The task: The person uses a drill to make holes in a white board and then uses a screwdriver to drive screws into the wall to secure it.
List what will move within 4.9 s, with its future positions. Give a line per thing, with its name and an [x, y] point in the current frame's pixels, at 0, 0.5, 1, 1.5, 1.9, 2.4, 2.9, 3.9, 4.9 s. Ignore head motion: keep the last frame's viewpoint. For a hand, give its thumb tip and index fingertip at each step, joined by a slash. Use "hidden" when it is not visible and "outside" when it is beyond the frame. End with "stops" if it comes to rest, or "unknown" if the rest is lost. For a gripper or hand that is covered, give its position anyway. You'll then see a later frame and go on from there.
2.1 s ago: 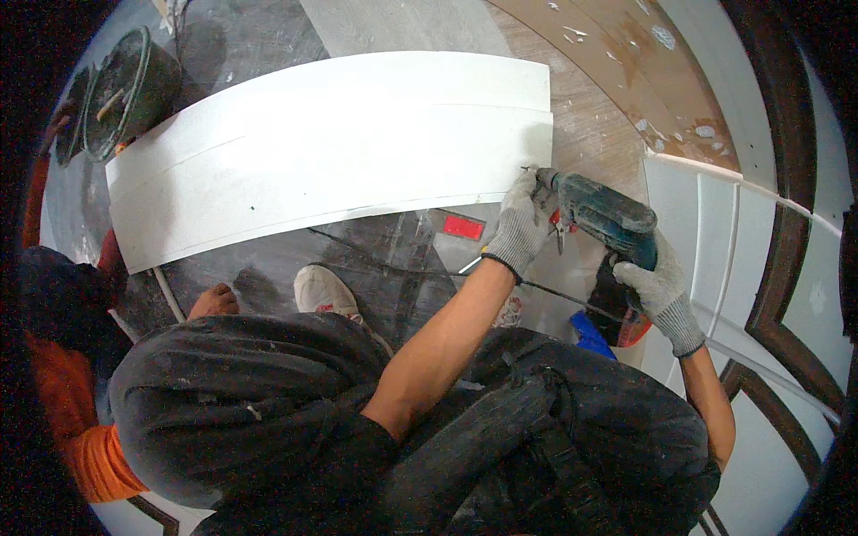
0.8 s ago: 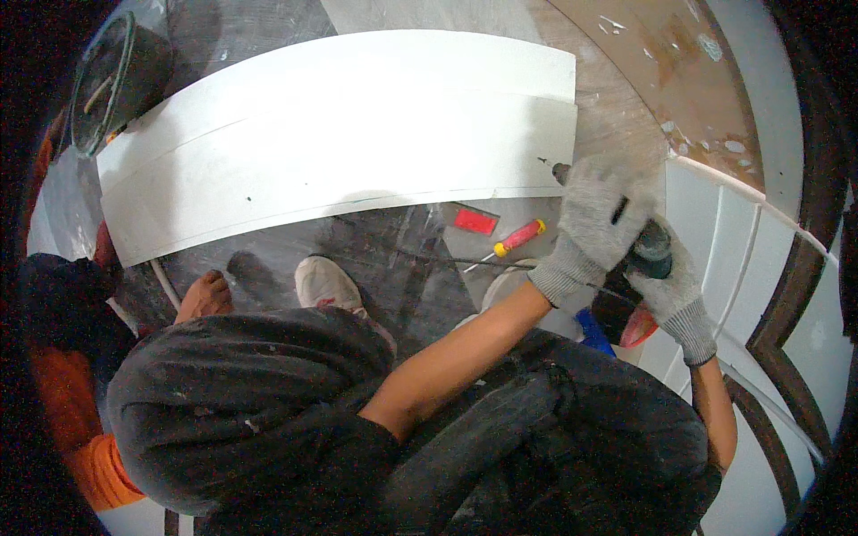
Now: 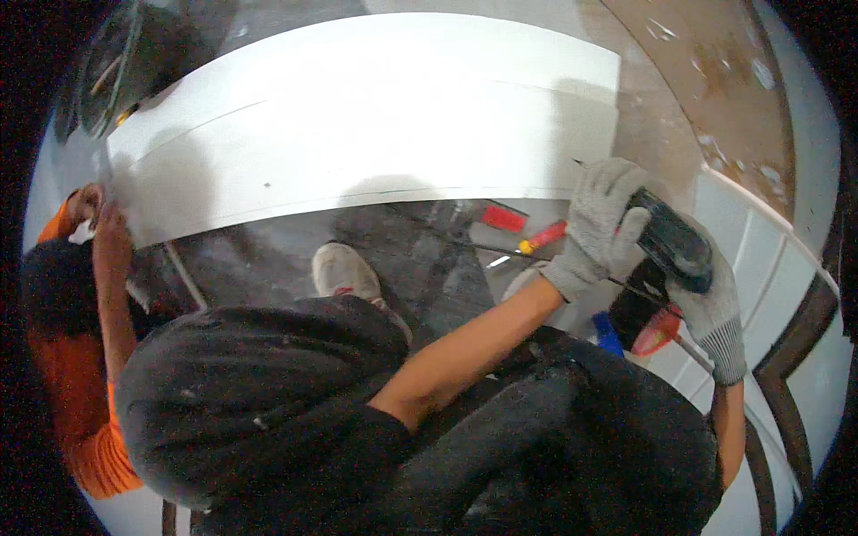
teal electric drill: [666, 239] [693, 250] [691, 247] [690, 246] [688, 243] [687, 242] [688, 240] [687, 238] [679, 216]
left hand: [649, 212]/[644, 178] [703, 287]/[700, 226] [702, 288]/[694, 224] [701, 287]/[691, 221] [700, 283]/[690, 216] [702, 277]/[687, 217] [698, 281]/[688, 213] [700, 272]/[684, 212] [693, 240]/[671, 191]
right hand: [671, 285]/[683, 221] [671, 291]/[695, 235] [673, 283]/[688, 226] [673, 286]/[691, 228] [672, 282]/[688, 221] [669, 279]/[685, 220] [669, 277]/[686, 220] [672, 278]/[685, 216] [682, 259]/[688, 206]

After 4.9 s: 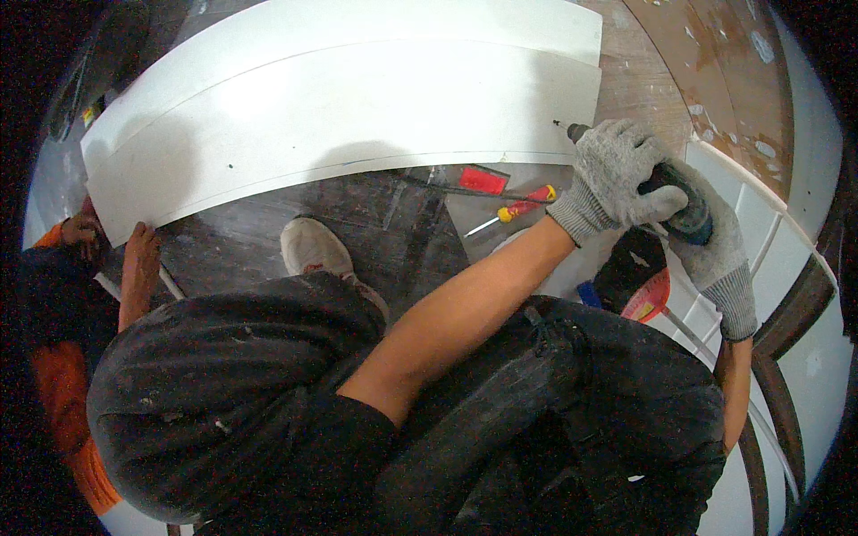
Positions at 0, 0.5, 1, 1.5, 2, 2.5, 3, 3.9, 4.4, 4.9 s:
teal electric drill: [666, 182] [609, 150] [613, 164] [611, 175] [615, 190] [611, 180] [594, 150] [658, 235] [651, 234] [656, 228]
left hand: [682, 207]/[657, 156] [698, 257]/[706, 192] [690, 243]/[701, 203] [706, 269]/[699, 210] [698, 286]/[694, 237] [690, 263]/[695, 217] [670, 232]/[674, 187] [634, 243]/[622, 173] [620, 226]/[599, 181] [620, 204]/[602, 168]
right hand: [670, 227]/[676, 172] [669, 245]/[682, 200] [658, 281]/[675, 211] [665, 265]/[673, 219] [671, 272]/[677, 227] [669, 270]/[680, 222] [653, 240]/[657, 179] [666, 288]/[684, 227] [658, 285]/[676, 225] [662, 294]/[673, 235]

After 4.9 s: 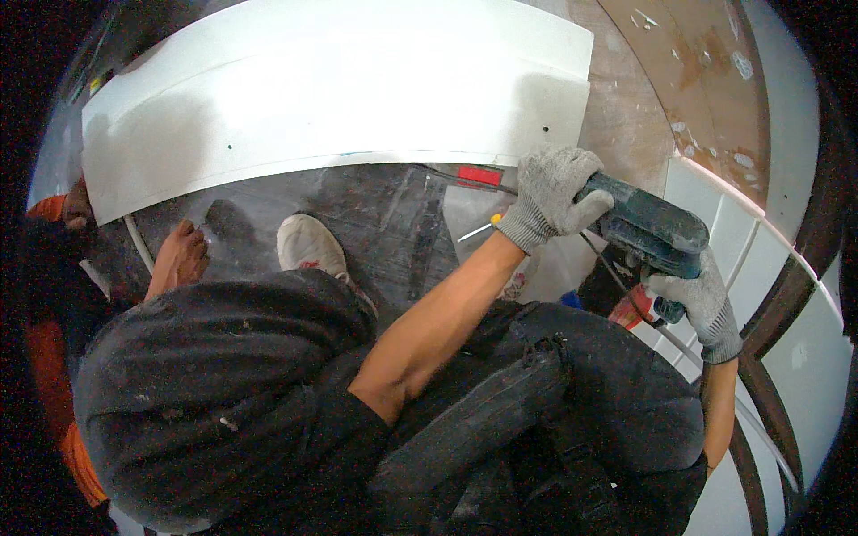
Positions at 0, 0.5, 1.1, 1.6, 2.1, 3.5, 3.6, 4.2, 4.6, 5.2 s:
teal electric drill: [643, 228] [599, 156] [588, 150] [587, 148] [581, 142] [590, 154] [588, 150] [585, 147] [581, 144] [658, 179]
left hand: [610, 205]/[592, 173] [690, 260]/[679, 203] [682, 242]/[675, 195] [694, 245]/[672, 191] [693, 226]/[671, 181] [691, 236]/[675, 190] [690, 238]/[675, 189] [690, 227]/[670, 186] [688, 217]/[669, 169] [685, 195]/[664, 163]

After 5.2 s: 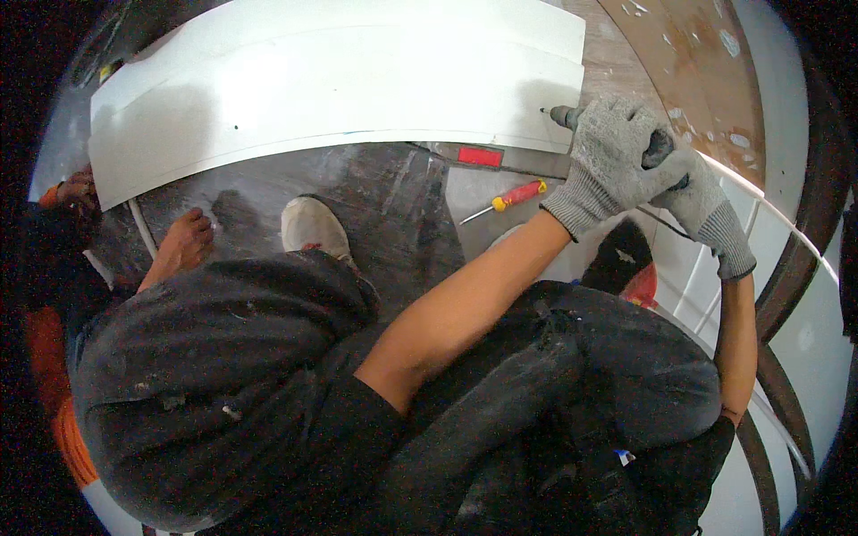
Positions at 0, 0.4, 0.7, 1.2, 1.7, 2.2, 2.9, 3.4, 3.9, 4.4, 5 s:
teal electric drill: [654, 147] [659, 150] [667, 159] [647, 206] [606, 242] [598, 232] [587, 216] [598, 216] stops
small black screw: [542, 110] [542, 110] [542, 110] [547, 111] hidden hidden hidden hidden hidden hidden [500, 187]
left hand: [682, 165]/[659, 135] [684, 170]/[658, 129] [679, 176]/[661, 136] [540, 118]/[549, 105] [552, 129]/[540, 128] [532, 187]/[521, 178] [519, 181]/[509, 170] [340, 96]/[314, 112] [287, 117]/[297, 106] [284, 126]/[291, 107] [278, 128]/[264, 105]
right hand: [648, 195]/[649, 151] [648, 190]/[646, 138] [656, 196]/[656, 140] [676, 255]/[671, 184] [629, 267]/[611, 224] [621, 240]/[609, 231] [601, 213]/[599, 193] [558, 78]/[562, 83] [565, 83]/[556, 96] [564, 83]/[553, 91] [595, 97]/[581, 104]

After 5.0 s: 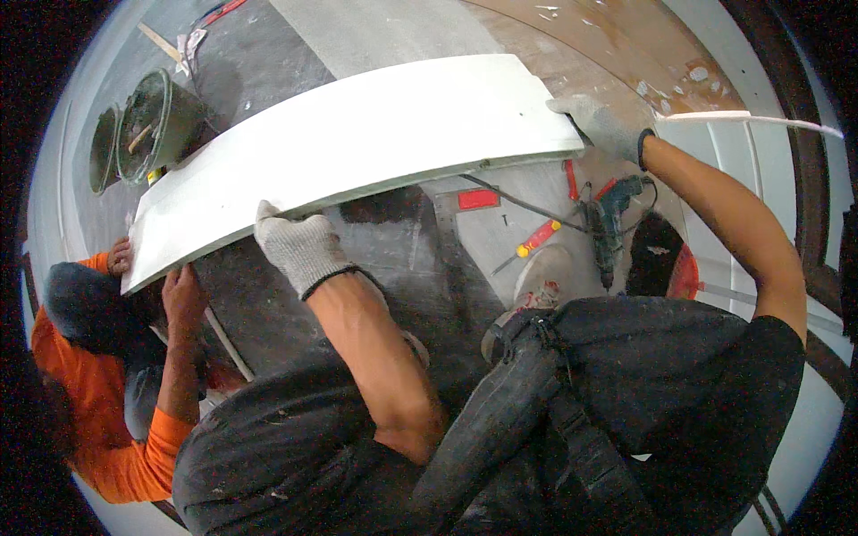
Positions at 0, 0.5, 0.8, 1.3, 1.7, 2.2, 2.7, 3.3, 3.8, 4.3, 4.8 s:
long white board: [346, 141] [349, 86] [345, 53] [334, 81] [323, 78] [335, 86] [216, 136] [226, 133] [221, 142] [339, 92] [351, 81]
left hand: [301, 205]/[287, 191] [263, 113]/[247, 127] [253, 90]/[239, 101] [232, 87]/[204, 138] [243, 61]/[213, 80] [230, 56]/[200, 70] [231, 70]/[203, 73] [244, 76]/[213, 75] [242, 80]/[213, 82] [238, 73]/[218, 72] [245, 70]/[216, 71]
right hand: [551, 105]/[547, 118] [557, 54]/[550, 73] [563, 0]/[559, 19] [532, 67]/[522, 35] [537, 64]/[523, 34] [542, 70]/[522, 41] [544, 70]/[519, 41] [546, 74]/[527, 42] [544, 81]/[527, 47] [544, 75]/[532, 45] [507, 210]/[498, 200]

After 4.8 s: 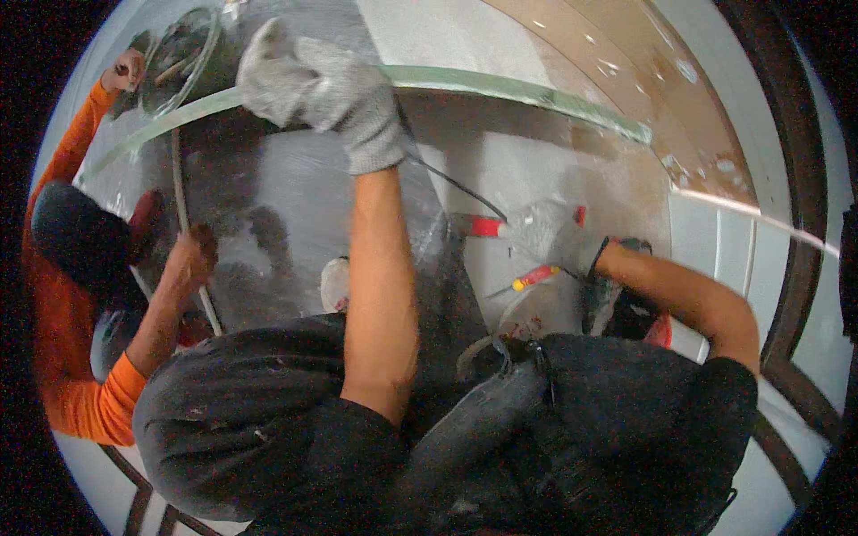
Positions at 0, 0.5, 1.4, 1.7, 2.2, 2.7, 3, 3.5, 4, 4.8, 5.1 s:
long white board: [398, 78] [237, 97] [241, 97] [242, 96] [242, 96] [241, 94] [242, 95] [244, 97] [238, 103] stops
left hand: [319, 43]/[289, 32] [300, 44]/[279, 34] [311, 55]/[286, 37] [306, 58]/[286, 36] [302, 56]/[285, 35] [304, 56]/[285, 35] [303, 56]/[285, 35] [303, 60]/[287, 40] [314, 65]/[291, 44] stops
right hand: [513, 246]/[507, 235] [511, 256]/[505, 250] [475, 84]/[474, 75] [476, 86]/[475, 78] [476, 84]/[478, 75] [477, 83]/[476, 74] [477, 83]/[476, 72] [464, 106]/[472, 79] [469, 104]/[474, 84] [475, 92]/[473, 78] [474, 95]/[472, 81]

